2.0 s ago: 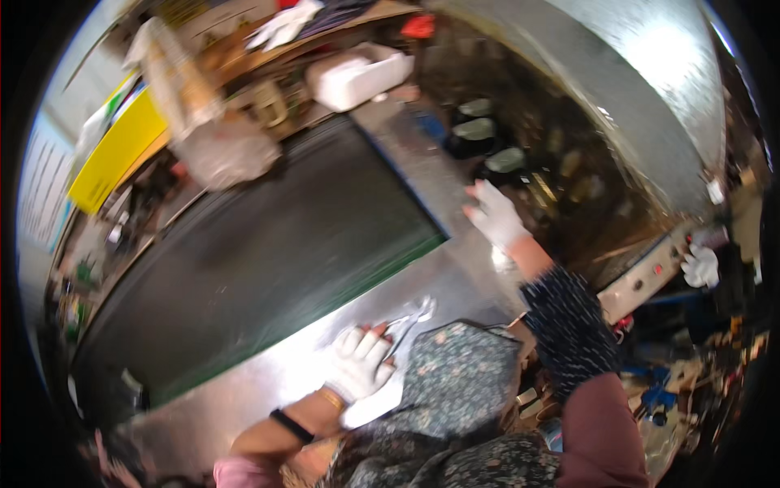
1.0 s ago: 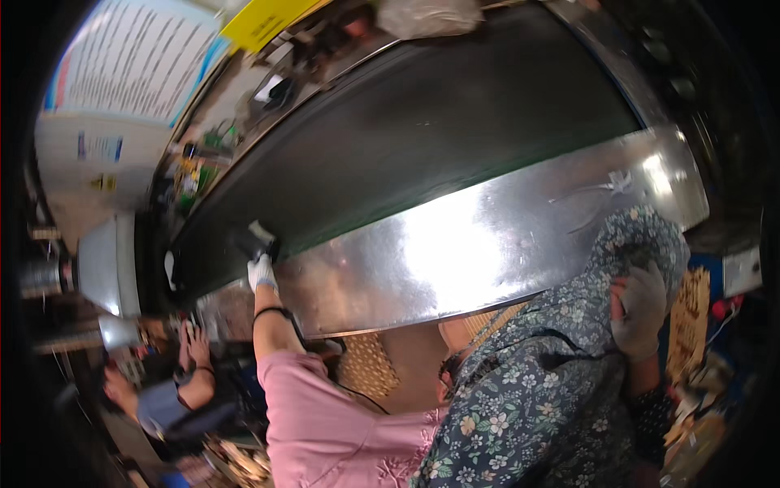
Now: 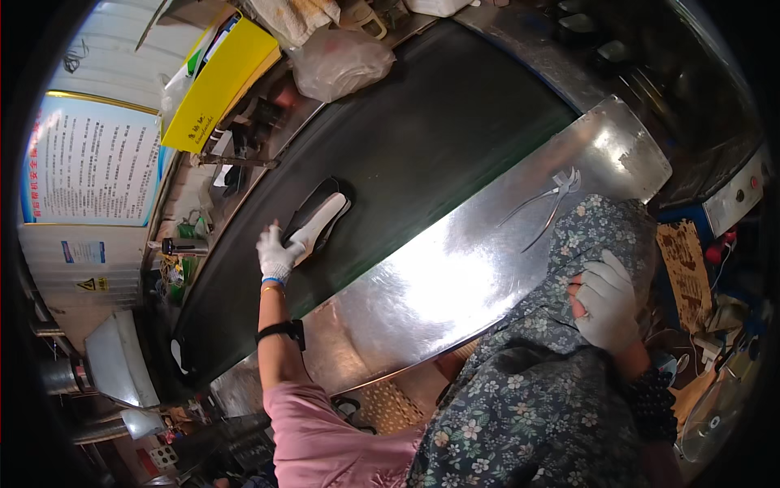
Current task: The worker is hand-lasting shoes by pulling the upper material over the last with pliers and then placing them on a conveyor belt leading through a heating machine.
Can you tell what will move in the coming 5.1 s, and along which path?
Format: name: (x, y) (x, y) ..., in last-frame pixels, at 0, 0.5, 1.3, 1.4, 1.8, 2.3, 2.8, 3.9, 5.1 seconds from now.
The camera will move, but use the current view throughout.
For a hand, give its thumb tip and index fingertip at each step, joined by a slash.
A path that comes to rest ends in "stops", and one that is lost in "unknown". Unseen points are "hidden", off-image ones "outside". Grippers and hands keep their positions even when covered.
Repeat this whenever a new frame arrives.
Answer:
black shoe on a last with white insole: (316, 223) (356, 215) (615, 365) (618, 360) (635, 330) (623, 349) (617, 340) (610, 326) (615, 340)
left hand: (309, 237)/(286, 219) (359, 229)/(350, 209) (620, 248)/(627, 252) (627, 260)/(632, 252) (645, 265)/(643, 238) (635, 278)/(636, 251) (636, 279)/(638, 250) (596, 266)/(587, 276) (651, 289)/(634, 231)
right hand: (582, 299)/(585, 296) (585, 298)/(587, 283) (651, 331)/(656, 297) (653, 314)/(654, 281) (660, 292)/(646, 301) (640, 304)/(642, 306) (626, 347)/(633, 318) (614, 335)/(641, 296) (662, 272)/(653, 250)

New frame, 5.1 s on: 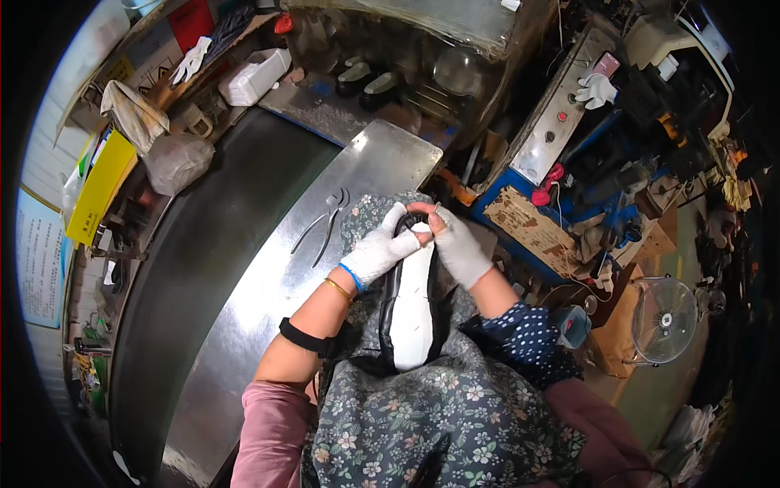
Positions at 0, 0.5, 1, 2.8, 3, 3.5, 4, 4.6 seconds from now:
black shoe on a last with white insole: (411, 296) (487, 287) (461, 217) (422, 98) stops
left hand: (427, 242)/(401, 211) (481, 358)/(501, 318) (362, 240)/(354, 223) (426, 335)/(420, 305) (431, 333)/(427, 304) (439, 336)/(426, 309) (439, 338)/(422, 313) (424, 341)/(419, 312)
right hand: (430, 224)/(415, 213) (533, 272)/(497, 251) (532, 226)/(515, 211) (374, 307)/(372, 291) (373, 307)/(369, 292) (369, 286)/(373, 279) (390, 284)/(405, 283) (401, 288)/(409, 287)

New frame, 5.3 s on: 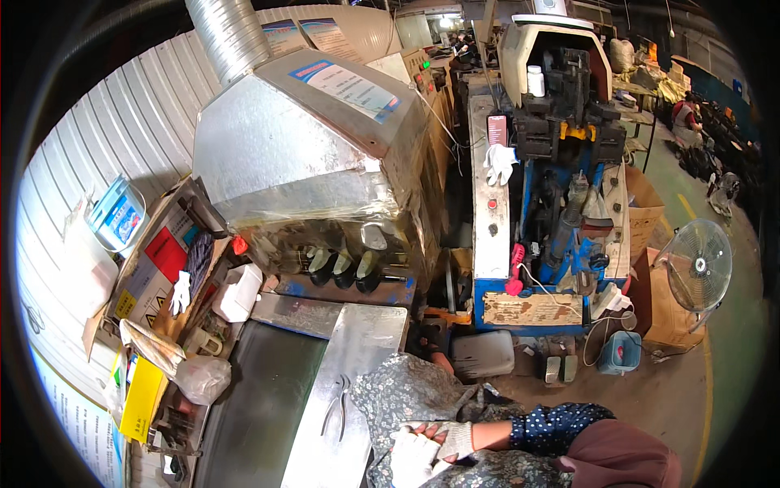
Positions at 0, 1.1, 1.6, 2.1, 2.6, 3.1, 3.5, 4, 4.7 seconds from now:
left hand: (451, 460)/(435, 442) (444, 452)/(434, 441) (441, 458)/(428, 443) (441, 458)/(430, 443) (440, 450)/(435, 432) (440, 455)/(435, 436) (438, 456)/(434, 436) (434, 455)/(434, 431) (439, 450)/(435, 432)
right hand: (420, 431)/(423, 427) (578, 306)/(597, 282) (587, 295)/(580, 299) (571, 301)/(568, 306) (570, 305)/(569, 310) (576, 308)/(577, 310) (573, 298)/(572, 304) (579, 302)/(578, 306) (570, 305)/(571, 311)

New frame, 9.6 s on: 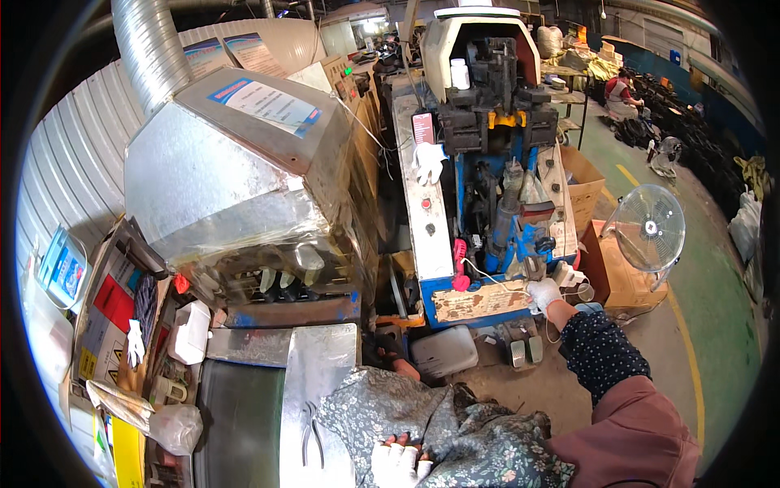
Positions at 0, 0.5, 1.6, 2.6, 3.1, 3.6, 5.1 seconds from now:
right hand: (530, 286)/(530, 294) (528, 286)/(526, 292) (530, 285)/(531, 291) (527, 285)/(529, 292) (522, 284)/(522, 288) (525, 289)/(524, 295) (528, 276)/(533, 270)

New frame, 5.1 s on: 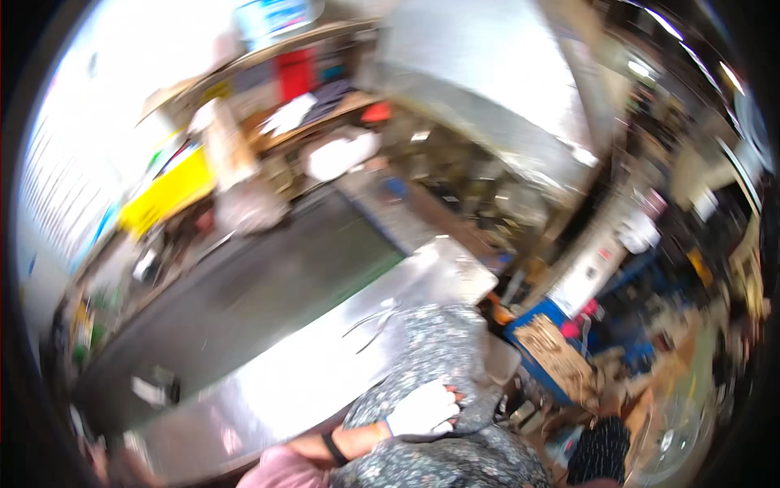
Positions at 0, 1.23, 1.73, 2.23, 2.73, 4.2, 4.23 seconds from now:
black shoe on a last with white insole: (156, 388) (199, 340) (264, 314) (520, 428) (533, 447) (486, 425) (490, 425)
left hand: (453, 424)/(453, 413) (267, 335)/(258, 323) (273, 330)/(260, 314) (406, 400)/(407, 356) (447, 339)/(455, 338) (450, 372)/(450, 346) (448, 370)/(451, 344)
right hand: (601, 367)/(605, 367) (563, 373)/(567, 364) (533, 406)/(531, 407) (477, 353)/(490, 325) (464, 379)/(464, 357) (462, 417)/(466, 394) (463, 415)/(467, 390)

